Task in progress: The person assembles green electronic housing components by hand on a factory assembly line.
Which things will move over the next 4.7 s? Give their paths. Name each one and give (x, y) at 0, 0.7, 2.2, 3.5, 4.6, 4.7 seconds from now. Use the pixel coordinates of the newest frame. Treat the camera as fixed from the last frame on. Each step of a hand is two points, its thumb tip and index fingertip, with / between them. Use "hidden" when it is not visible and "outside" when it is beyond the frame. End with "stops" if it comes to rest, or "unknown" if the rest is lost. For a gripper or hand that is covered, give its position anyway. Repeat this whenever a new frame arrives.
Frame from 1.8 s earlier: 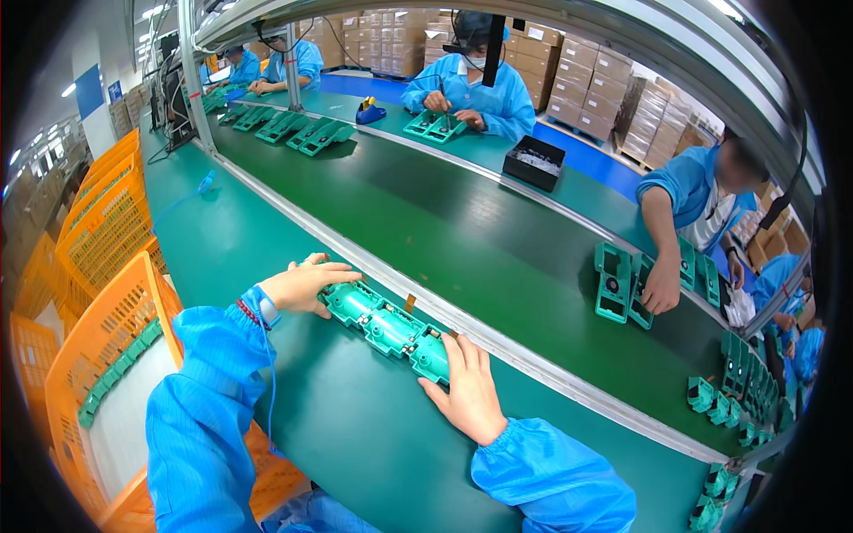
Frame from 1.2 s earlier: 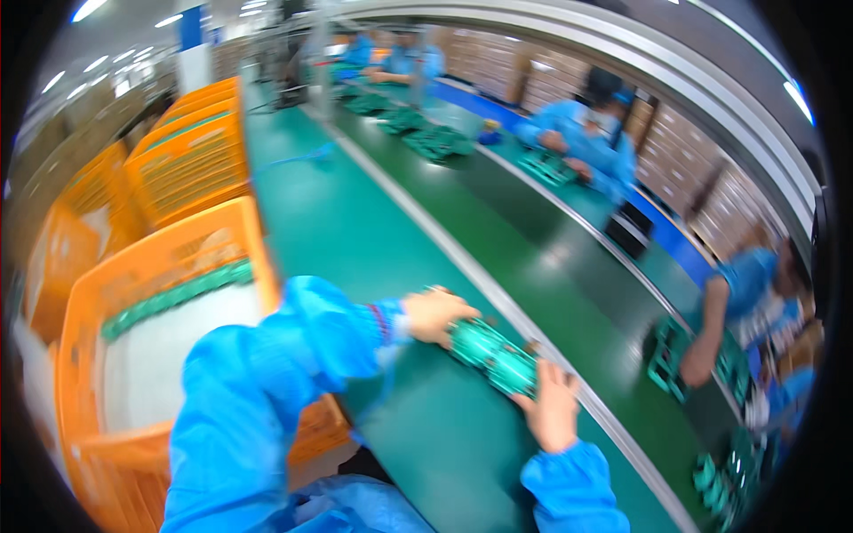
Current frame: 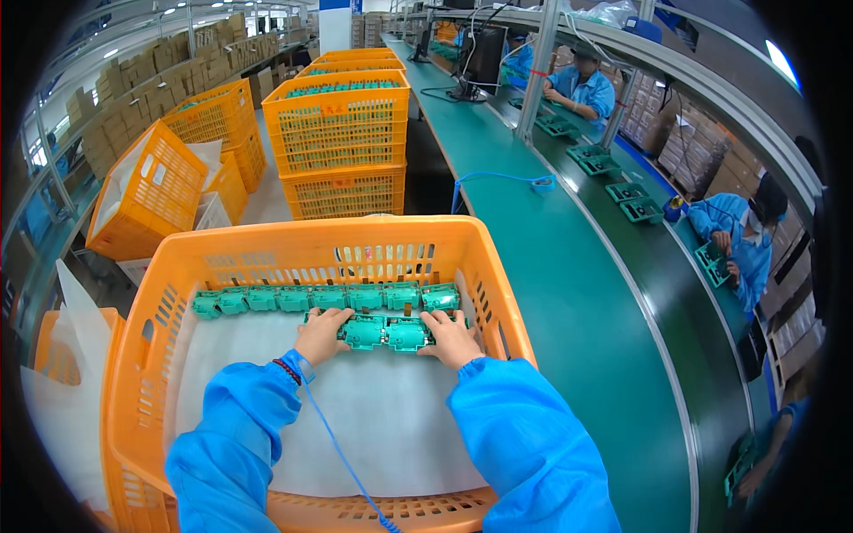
green housing with ribbon cable: hidden hidden (723, 514) (717, 479) (709, 490) (709, 489)
left hand: (347, 352)/(351, 314) (351, 349)/(353, 308) (675, 474)/(680, 469) (692, 485)/(709, 459) (689, 502)/(702, 473) (692, 499)/(702, 474)

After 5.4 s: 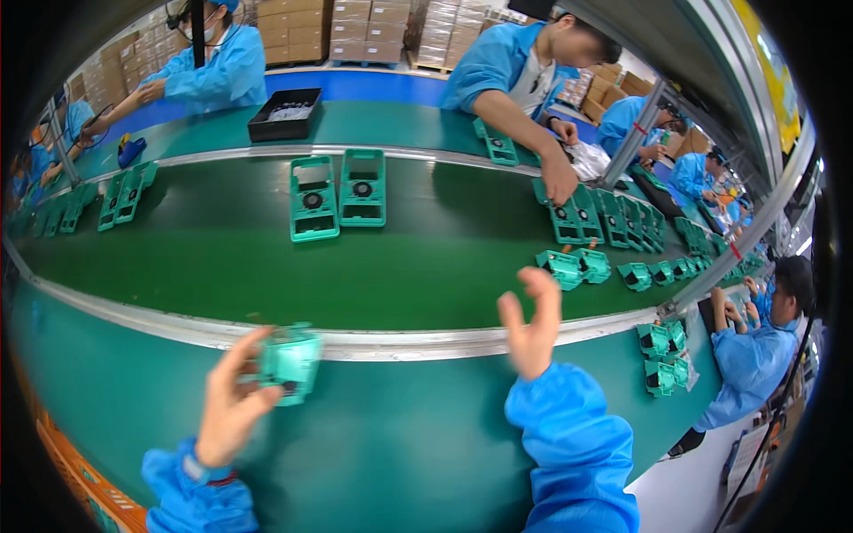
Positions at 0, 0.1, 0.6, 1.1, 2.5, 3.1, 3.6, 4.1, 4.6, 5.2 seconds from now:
green housing with ribbon cable: (288, 364) (219, 362) (186, 387) stops
green housing with ribbon cable: (560, 269) (560, 269) (547, 272) (420, 369) (422, 373) (430, 376) (427, 372) (428, 371) (334, 387) (217, 391)
left hand: (271, 394)/(263, 333) (220, 391)/(202, 337) (213, 386)/(182, 337) (385, 397)/(378, 331) (395, 406)/(383, 333) (428, 413)/(406, 342) (427, 416)/(386, 350) (426, 414)/(392, 359) (350, 425)/(326, 373) (230, 404)/(186, 363)
right hand: (509, 304)/(528, 277) (562, 277)/(583, 260) (532, 294)/(566, 261) (414, 406)/(432, 340) (462, 383)/(438, 333) (451, 391)/(458, 340) (461, 401)/(456, 360) (465, 401)/(458, 362) (467, 385)/(465, 358) (565, 276)/(576, 256)

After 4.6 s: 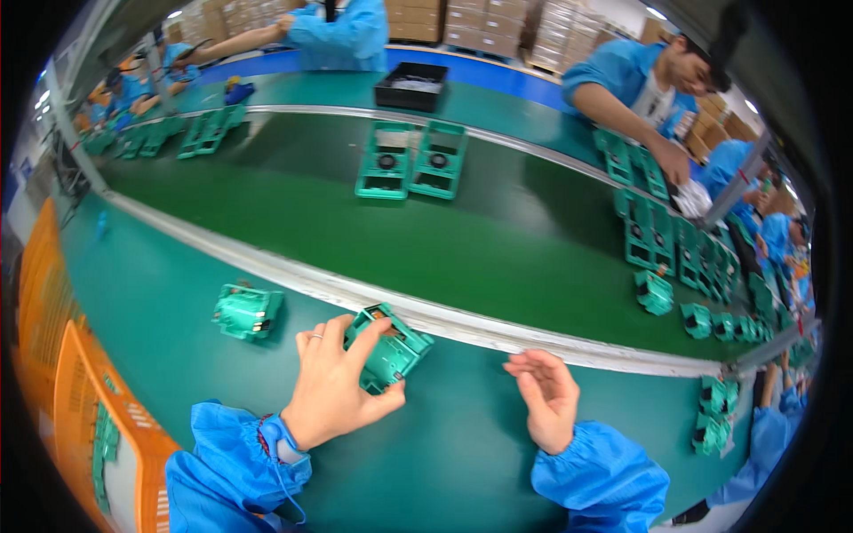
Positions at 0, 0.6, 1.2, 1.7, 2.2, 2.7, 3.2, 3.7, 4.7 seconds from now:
green housing with ribbon cable: (388, 348) (271, 324) (300, 337) stops
green housing with ribbon cable: (653, 292) (653, 292) (647, 300) (554, 371) (550, 364) (553, 369) (550, 362) (535, 375) (376, 354)
left hand: (391, 388)/(385, 329) (279, 338)/(248, 289) (494, 392)/(503, 361) (499, 391)/(502, 325) (501, 396)/(501, 324) (497, 404)/(502, 330) (513, 399)/(509, 335) (486, 374)/(523, 362) (397, 373)/(374, 331)
right hand: (518, 380)/(524, 353) (640, 298)/(654, 281) (622, 322)/(651, 290) (514, 407)/(559, 342) (570, 376)/(547, 339) (571, 393)/(554, 339) (555, 391)/(552, 363) (528, 428)/(581, 367) (536, 406)/(562, 363)

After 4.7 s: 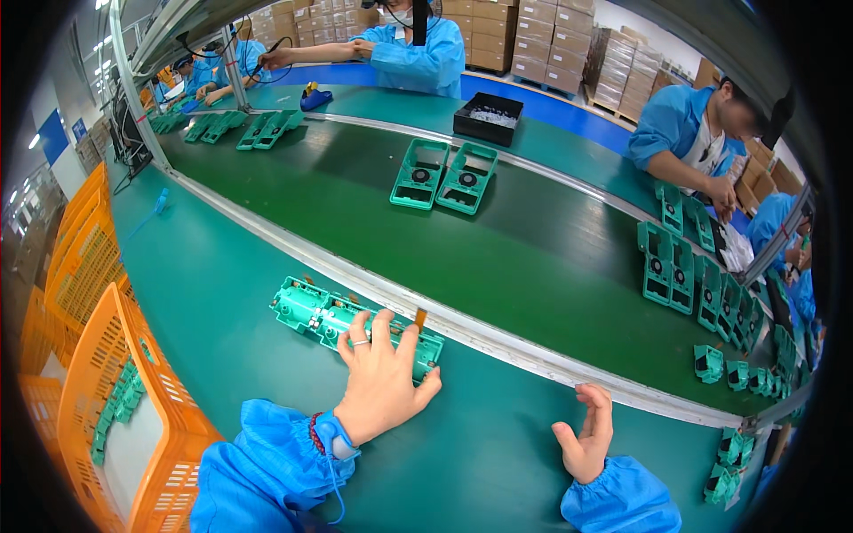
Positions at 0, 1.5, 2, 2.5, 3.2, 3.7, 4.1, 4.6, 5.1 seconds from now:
green housing with ribbon cable: (708, 364) (704, 361) (683, 343) (580, 412) (582, 401) (589, 403) (595, 411) (589, 398) (559, 405)
left hand: (428, 373)/(414, 330) (550, 445)/(568, 419) (556, 433)/(569, 404) (534, 436)/(554, 373) (535, 428)/(549, 357) (539, 435)/(556, 365) (541, 444)/(562, 374) (550, 443)/(557, 364) (522, 394)/(560, 390)
right hand: (550, 427)/(581, 389) (700, 371)/(722, 356) (669, 365)/(692, 346) (542, 449)/(607, 391) (621, 410)/(596, 374) (619, 416)/(599, 378) (617, 428)/(604, 391) (605, 426)/(601, 398) (546, 468)/(606, 408)

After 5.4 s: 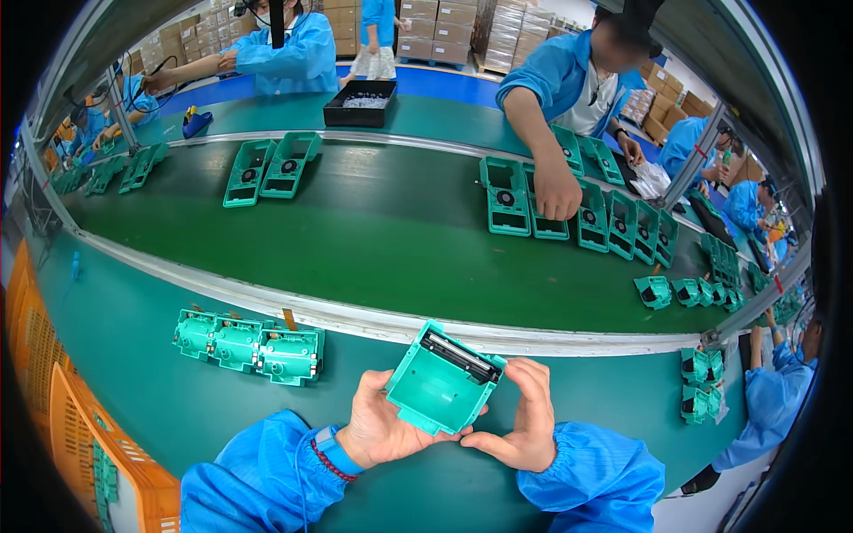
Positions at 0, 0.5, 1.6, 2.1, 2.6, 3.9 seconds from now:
green housing with ribbon cable: (445, 380) (274, 326) (159, 326) (168, 324) stops
green housing with ribbon cable: (653, 290) (653, 290) (653, 290) (632, 290) (557, 326) (496, 376)
left hand: (384, 362)/(463, 368) (252, 377)/(229, 295) (151, 344)/(150, 316) (289, 369)/(287, 334) (468, 405)/(470, 360) (454, 415)/(456, 368)
right hand: (454, 443)/(501, 368) (461, 428)/(494, 363) (545, 326)/(563, 301) (624, 307)/(659, 283) (542, 356)/(579, 308) (532, 388)/(508, 350)

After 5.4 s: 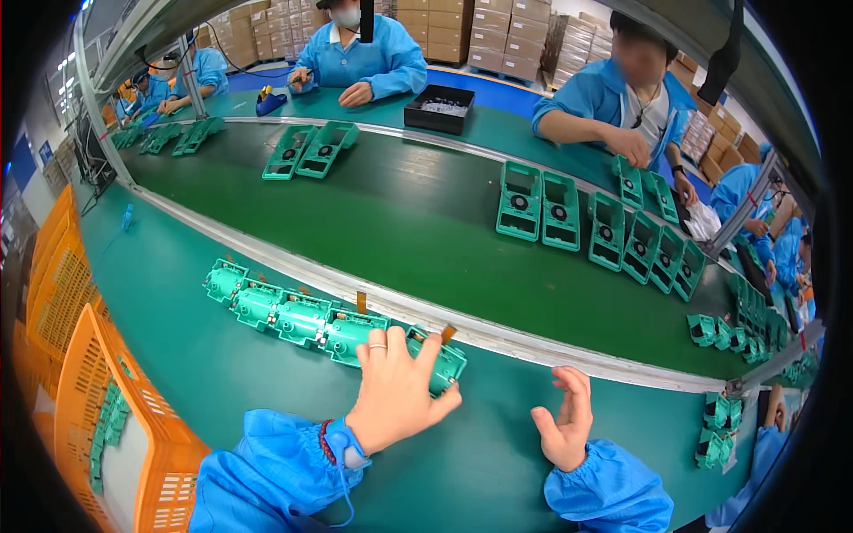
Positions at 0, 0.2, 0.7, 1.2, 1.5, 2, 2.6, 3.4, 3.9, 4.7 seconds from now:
green housing with ribbon cable: (435, 360) (415, 354) (401, 353) stops
green housing with ribbon cable: (701, 329) (701, 329) (701, 329) (701, 329) (696, 332) (691, 330) (591, 368) (586, 369) (596, 373) (569, 379)
left hand: (456, 393)/(442, 342) (429, 372)/(404, 328) (432, 372)/(422, 330) (523, 429)/(537, 415) (521, 426)/(534, 412) (526, 421)/(537, 409) (526, 400)/(531, 343) (519, 398)/(521, 342) (517, 409)/(530, 362) (501, 371)/(539, 373)
right hand: (530, 412)/(558, 372) (531, 403)/(555, 368) (706, 346)/(711, 343) (689, 350)/(697, 341) (680, 346)/(691, 333) (669, 344)/(697, 326) (540, 410)/(587, 359) (582, 386)/(564, 359) (589, 385)/(569, 360) (586, 404)/(600, 386)

